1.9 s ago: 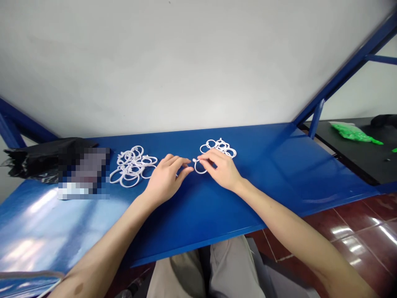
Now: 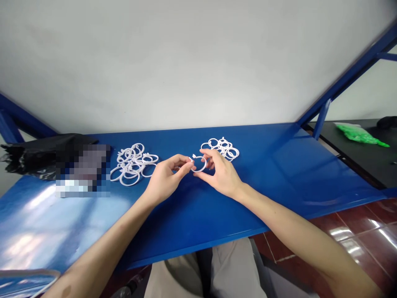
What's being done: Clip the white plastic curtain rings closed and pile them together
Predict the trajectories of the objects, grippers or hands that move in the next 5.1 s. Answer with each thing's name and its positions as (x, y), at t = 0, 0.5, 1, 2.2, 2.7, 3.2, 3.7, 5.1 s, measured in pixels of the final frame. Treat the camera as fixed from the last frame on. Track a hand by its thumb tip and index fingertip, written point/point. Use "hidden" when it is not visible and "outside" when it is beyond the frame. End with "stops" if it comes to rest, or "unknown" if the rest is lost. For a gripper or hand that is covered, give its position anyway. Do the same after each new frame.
white plastic curtain ring: (199, 164) (197, 169) (207, 159) hidden hidden hidden hidden hidden
white plastic curtain ring: (178, 165) (178, 165) (178, 165) (187, 166) (198, 170) (196, 171) (212, 156) hidden
left hand: (194, 161)/(192, 164) (195, 165)/(193, 168) (185, 163)/(187, 159) (182, 161)/(180, 165) (195, 166)/(195, 166) (192, 167)/(192, 172) (174, 159)/(178, 154) (197, 172)/(200, 168)
right hand: (195, 173)/(198, 155) (200, 166)/(196, 166) (209, 153)/(205, 152) (198, 167)/(198, 161) (200, 164)/(193, 160) (200, 171)/(190, 162) (215, 152)/(207, 145) (202, 161)/(202, 156)

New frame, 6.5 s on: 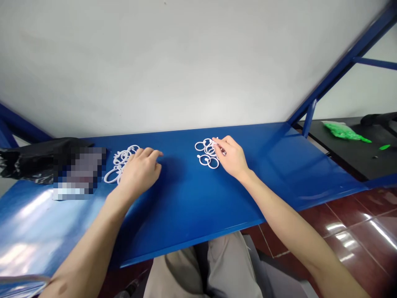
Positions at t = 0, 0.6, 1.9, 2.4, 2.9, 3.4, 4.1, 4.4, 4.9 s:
white plastic curtain ring: (155, 168) (162, 166) (191, 170) (215, 152) hidden hidden hidden hidden hidden
white plastic curtain ring: (145, 160) (145, 160) (145, 160) (154, 159) (162, 159) (196, 173) (190, 179) stops
left hand: (158, 161)/(163, 156) (160, 159)/(160, 161) (187, 167)/(183, 176) (166, 159)/(163, 153) (165, 159)/(165, 155) (196, 178)/(192, 181) (185, 170)/(188, 169) (185, 176)/(189, 174) (184, 175)/(187, 164)
right hand: (214, 145)/(209, 141) (210, 144)/(207, 144) (192, 169)/(188, 169) (214, 145)/(211, 145) (214, 145)/(212, 146) (191, 165)/(192, 165) (191, 170)/(191, 171) (192, 177)/(192, 181) (194, 174)/(191, 179)

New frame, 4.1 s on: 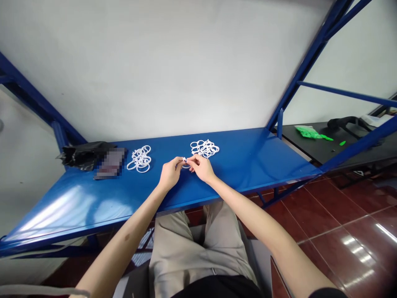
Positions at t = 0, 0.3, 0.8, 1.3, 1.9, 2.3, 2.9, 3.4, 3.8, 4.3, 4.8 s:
white plastic curtain ring: (186, 164) (187, 166) (187, 165) (189, 164) (203, 148) hidden hidden hidden hidden hidden hidden
white plastic curtain ring: hidden hidden hidden hidden hidden (146, 149) (179, 152) (188, 156) (186, 160) (186, 166) (206, 151)
left hand: (183, 161)/(185, 161) (183, 166)/(186, 166) (182, 165)/(185, 158) (187, 163)/(185, 158) (175, 157)/(175, 154) (155, 153)/(151, 152) (178, 160)/(184, 159) (183, 159)/(180, 158) (184, 159)/(183, 159) (183, 163)/(183, 166) (152, 151)/(149, 146)
right hand: (187, 160)/(187, 162) (188, 166)/(188, 169) (190, 163)/(187, 167) (190, 161)/(187, 162) (203, 145)/(201, 146) (212, 142)/(210, 143) (197, 150)/(195, 149) (193, 155)/(190, 151) (189, 160)/(186, 158) (188, 165)/(185, 167) (206, 145)/(204, 145)

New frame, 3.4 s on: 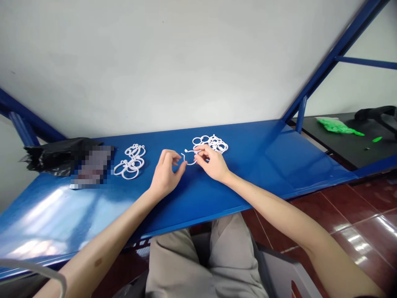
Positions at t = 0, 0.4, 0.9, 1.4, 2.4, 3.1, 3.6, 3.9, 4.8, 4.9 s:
white plastic curtain ring: (190, 157) (188, 163) (188, 170) (212, 150) (222, 163) stops
white plastic curtain ring: hidden hidden hidden hidden hidden (165, 172) (178, 160) (186, 159) (192, 155) (191, 154)
white plastic curtain ring: hidden hidden hidden hidden (162, 155) (152, 153) stops
left hand: (184, 162)/(181, 160) (185, 161)/(184, 161) (185, 167)/(184, 169) (146, 150)/(142, 144) (164, 160)/(168, 157) (166, 180)/(172, 173) (178, 169)/(185, 165) (185, 167)/(187, 166) (181, 156)/(182, 153) (185, 150)/(188, 152)
right hand: (196, 156)/(193, 151) (192, 163)/(188, 160) (190, 168)/(187, 170) (212, 142)/(209, 143) (217, 143)/(215, 145) (242, 173)/(238, 174) (198, 163)/(196, 159) (188, 157)/(185, 154) (194, 151)/(193, 150) (193, 152)/(193, 151)

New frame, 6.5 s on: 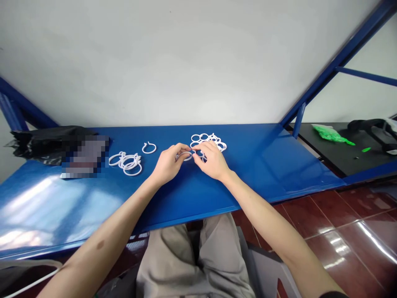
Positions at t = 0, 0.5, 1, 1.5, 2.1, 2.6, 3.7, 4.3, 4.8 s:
white plastic curtain ring: (187, 155) (193, 150) (189, 156) (191, 159) (200, 155) (196, 160) stops
white plastic curtain ring: (149, 148) (149, 148) (149, 148) (149, 148) (151, 148) (184, 145) (189, 156) (205, 149) hidden
left hand: (188, 154)/(189, 151) (191, 150)/(189, 152) (190, 150)/(188, 153) (191, 155)/(188, 159) (156, 149)/(155, 150) (186, 151)/(186, 153) (188, 151)/(187, 153) (143, 149)/(146, 135) (146, 152)/(154, 143)
right hand: (195, 153)/(192, 151) (196, 151)/(191, 143) (192, 153)/(191, 154) (191, 157)/(190, 160) (201, 149)/(198, 150) (196, 149)/(194, 149) (192, 155)/(188, 157) (205, 142)/(203, 143) (204, 144)/(202, 141)

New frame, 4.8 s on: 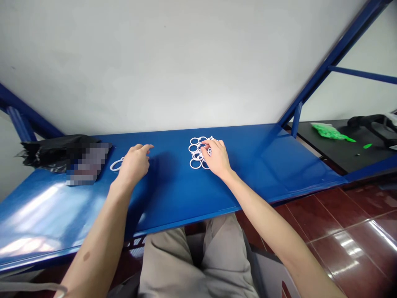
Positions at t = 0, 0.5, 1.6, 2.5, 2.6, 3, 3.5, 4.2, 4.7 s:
white plastic curtain ring: hidden (169, 171) (189, 164) (185, 161) (186, 162) (191, 159) (232, 156) (222, 156) (222, 156)
white plastic curtain ring: hidden (172, 160) (175, 160) (174, 166) (174, 166) (174, 166) (174, 166) (179, 159) (182, 158)
left hand: (147, 157)/(155, 148) (174, 153)/(170, 148) (174, 161)/(183, 156) (183, 156)/(184, 159) (184, 157)/(184, 162) (182, 157)/(185, 157) (172, 160)/(173, 162) (173, 156)/(170, 160) (181, 154)/(180, 156)
right hand: (202, 147)/(201, 144) (180, 169)/(181, 163) (190, 158)/(186, 158) (189, 159)/(186, 160) (190, 159)/(187, 161) (194, 153)/(189, 154) (233, 154)/(232, 154) (225, 143)/(226, 142) (186, 156)/(182, 154)

